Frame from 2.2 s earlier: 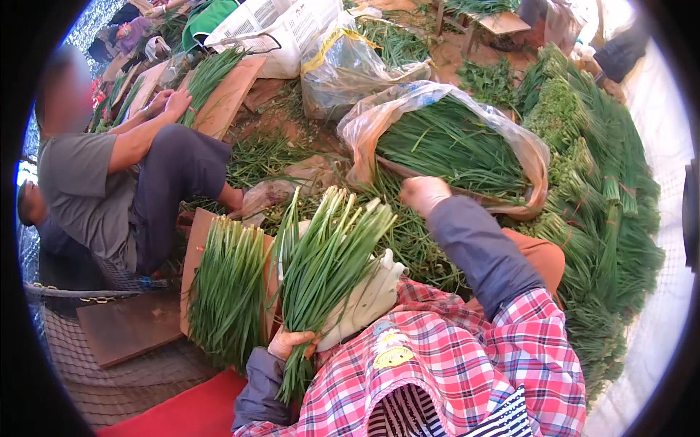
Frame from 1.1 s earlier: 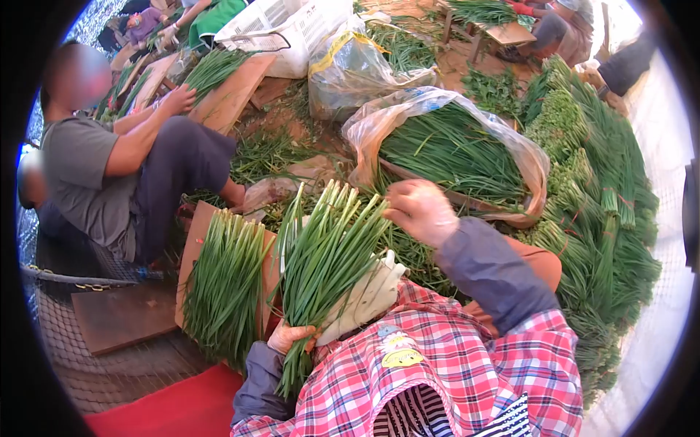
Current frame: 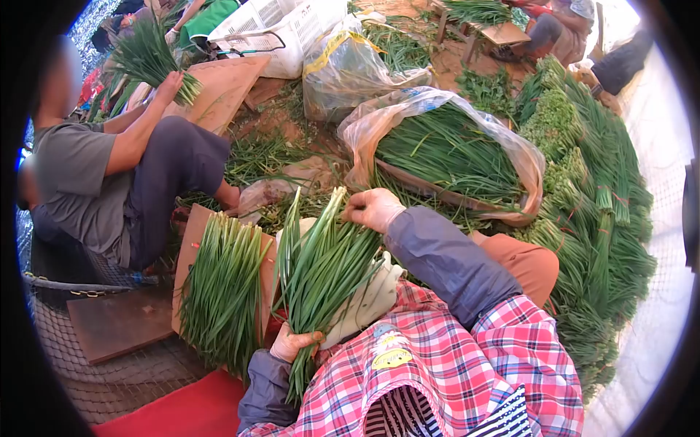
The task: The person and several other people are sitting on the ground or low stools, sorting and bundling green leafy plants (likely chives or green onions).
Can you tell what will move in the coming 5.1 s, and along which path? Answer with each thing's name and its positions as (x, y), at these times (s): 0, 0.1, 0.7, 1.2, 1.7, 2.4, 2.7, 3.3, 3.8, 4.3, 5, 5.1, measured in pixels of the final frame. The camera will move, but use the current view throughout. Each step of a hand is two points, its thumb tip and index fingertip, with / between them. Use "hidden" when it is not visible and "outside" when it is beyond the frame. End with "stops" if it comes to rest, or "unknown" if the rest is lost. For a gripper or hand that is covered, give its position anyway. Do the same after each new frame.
bunch of green chives: (326, 268) (328, 268) (325, 266) (330, 265) (325, 266) (327, 266) (321, 269) (329, 269) (336, 280) (343, 286) (350, 303) (350, 300)
left hand: (321, 335)/(320, 324) (321, 335)/(320, 323) (320, 337)/(321, 323) (322, 333)/(321, 319) (321, 334)/(321, 318) (320, 332)/(321, 319) (320, 333)/(320, 321) (322, 335)/(320, 315) (304, 339)/(293, 307) (306, 342)/(293, 311) (294, 346)/(299, 316) (293, 346)/(299, 317)
right hand: (349, 217)/(348, 210) (364, 192)/(360, 189) (358, 234)/(353, 226) (408, 206)/(406, 204) (358, 221)/(364, 215) (399, 196)/(397, 185) (342, 239)/(343, 235) (360, 209)/(358, 189) (375, 267)/(368, 251) (397, 249)/(400, 243) (407, 232)/(407, 226) (436, 225)/(442, 218)

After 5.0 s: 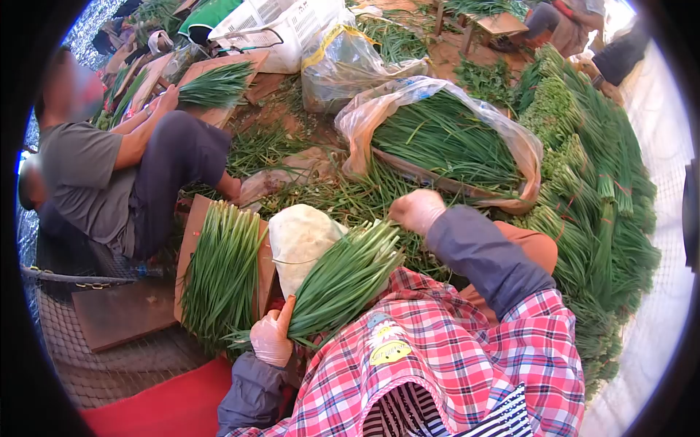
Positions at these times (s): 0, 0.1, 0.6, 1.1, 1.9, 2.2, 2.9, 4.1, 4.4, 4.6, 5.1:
bunch of green chives: (341, 284) (342, 281) (346, 288) (350, 285) (332, 281) (307, 261) (316, 251) (322, 257) (322, 254) stops
left hand: (286, 327)/(291, 297) (286, 328)/(291, 297) (287, 319)/(298, 293) (279, 318)/(295, 291) (291, 322)/(282, 295) (290, 328)/(292, 317) (297, 322)/(299, 314) (308, 323)/(312, 311) (306, 322)/(312, 309) (307, 322)/(312, 310) (299, 317)/(306, 320)
right hand: (398, 214)/(399, 209) (430, 209)/(436, 202) (372, 260)/(358, 243) (413, 219)/(411, 212) (450, 208)/(452, 203) (417, 230)/(412, 200) (392, 211)/(392, 208) (350, 194)/(353, 205) (352, 201)/(349, 209) (350, 201)/(350, 205) (399, 161)/(392, 167)

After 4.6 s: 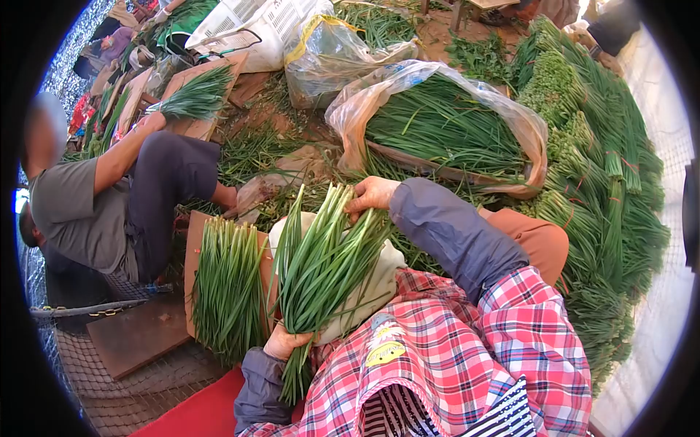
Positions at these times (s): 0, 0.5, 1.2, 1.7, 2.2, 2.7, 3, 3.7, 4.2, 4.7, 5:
bunch of green chives: (323, 265) (322, 262) (314, 260) (314, 259) (312, 258) (309, 262) (311, 262) (317, 259) (314, 260) (309, 258) (319, 248)
left hand: (313, 336)/(317, 322) (304, 333)/(312, 334) (302, 328)/(313, 336) (307, 325)/(318, 335) (303, 325)/(316, 335) (308, 325)/(321, 332) (310, 327)/(323, 334) (308, 327)/(320, 333) (314, 329)/(324, 328) (316, 327)/(325, 333) (307, 317)/(318, 326)
right hand: (344, 209)/(345, 212) (393, 160)/(387, 167) (380, 209)/(377, 206) (362, 237)/(364, 245) (401, 222)/(404, 222) (345, 272)/(353, 256) (346, 289)/(349, 287) (387, 248)/(387, 228) (344, 230)/(349, 211) (328, 283)/(334, 274) (413, 269)/(411, 267)

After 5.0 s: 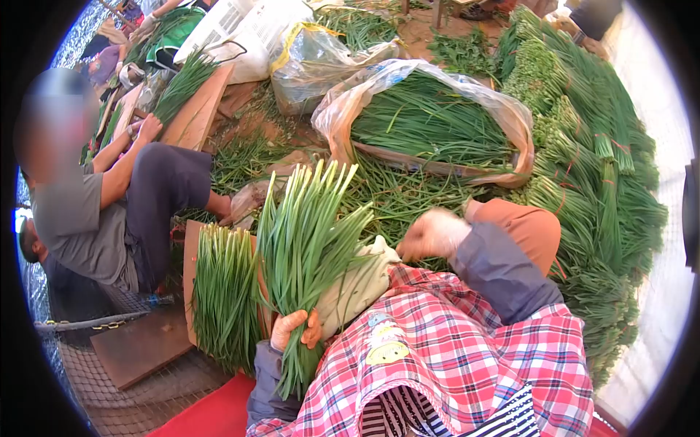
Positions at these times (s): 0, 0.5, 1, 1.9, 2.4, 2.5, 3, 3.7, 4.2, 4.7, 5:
bunch of green chives: (306, 246) (386, 171) (412, 157) (411, 248) (396, 257) (388, 262) (388, 258) (386, 256) (366, 249) (295, 202) (340, 184)
smaller bunch of green chives: hidden hidden hidden hidden hidden hidden (420, 234) (416, 234) (440, 227) (456, 164) (472, 160)
left hand: (299, 314)/(310, 322) (338, 236)/(333, 185) (396, 268)/(400, 212) (379, 209)/(386, 187) (366, 218)/(370, 195) (361, 219)/(365, 195) (363, 218)/(363, 196) (360, 211)/(362, 200) (323, 204)/(320, 193) (240, 179)/(235, 173) (314, 164)/(308, 158)
right hand: (399, 260)/(398, 259) (444, 190)/(368, 163) (419, 180)/(382, 165) (436, 183)/(388, 167) (358, 207)/(353, 190) (356, 207)/(351, 193) (350, 208)/(349, 190) (348, 201)/(347, 189) (390, 148)/(389, 143) (488, 82)/(489, 83) (498, 105)/(500, 104)

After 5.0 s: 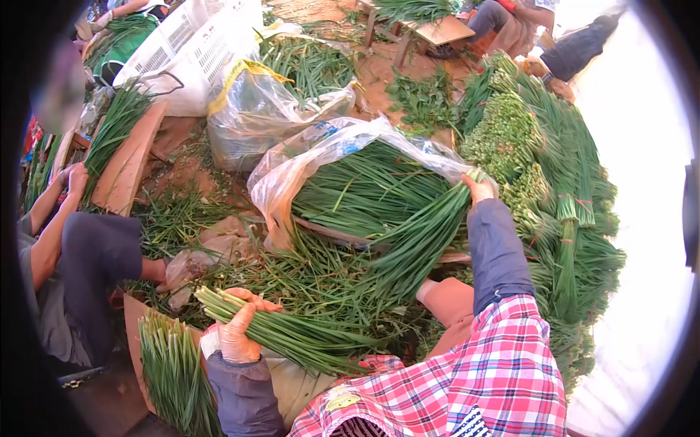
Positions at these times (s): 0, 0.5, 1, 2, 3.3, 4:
bunch of green chives: (284, 331) (289, 348) (268, 392) (300, 386) (296, 386) (306, 381)
smaller bunch of green chives: (427, 235) (411, 282) stops
left hand: (251, 308)/(242, 293) (256, 328)/(254, 288) (259, 400)/(261, 356) (285, 382)/(295, 361) (289, 383)/(286, 347) (314, 374)/(300, 347)
right hand: (463, 177)/(465, 174) (314, 371)/(296, 339) (284, 413)/(273, 385) (269, 361)/(278, 354) (306, 403)/(312, 397) (267, 359)/(277, 349)

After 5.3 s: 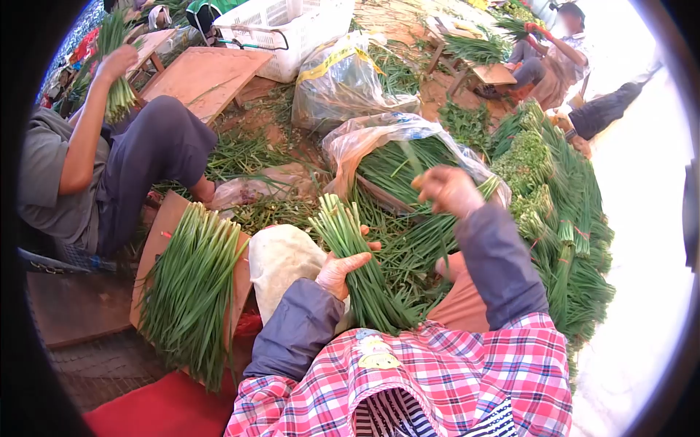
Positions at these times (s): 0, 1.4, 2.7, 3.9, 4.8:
bunch of green chives: (361, 268) (356, 260) (280, 205) (279, 195) (282, 209)
left hand: (367, 257)/(365, 229) (352, 235)/(349, 215) (208, 185)/(202, 171) (292, 307)/(295, 284) (275, 232)/(272, 229)
right hand: (418, 186)/(414, 187) (357, 211)/(342, 178) (400, 220)/(400, 200) (295, 230)/(289, 226) (282, 264)/(285, 229)

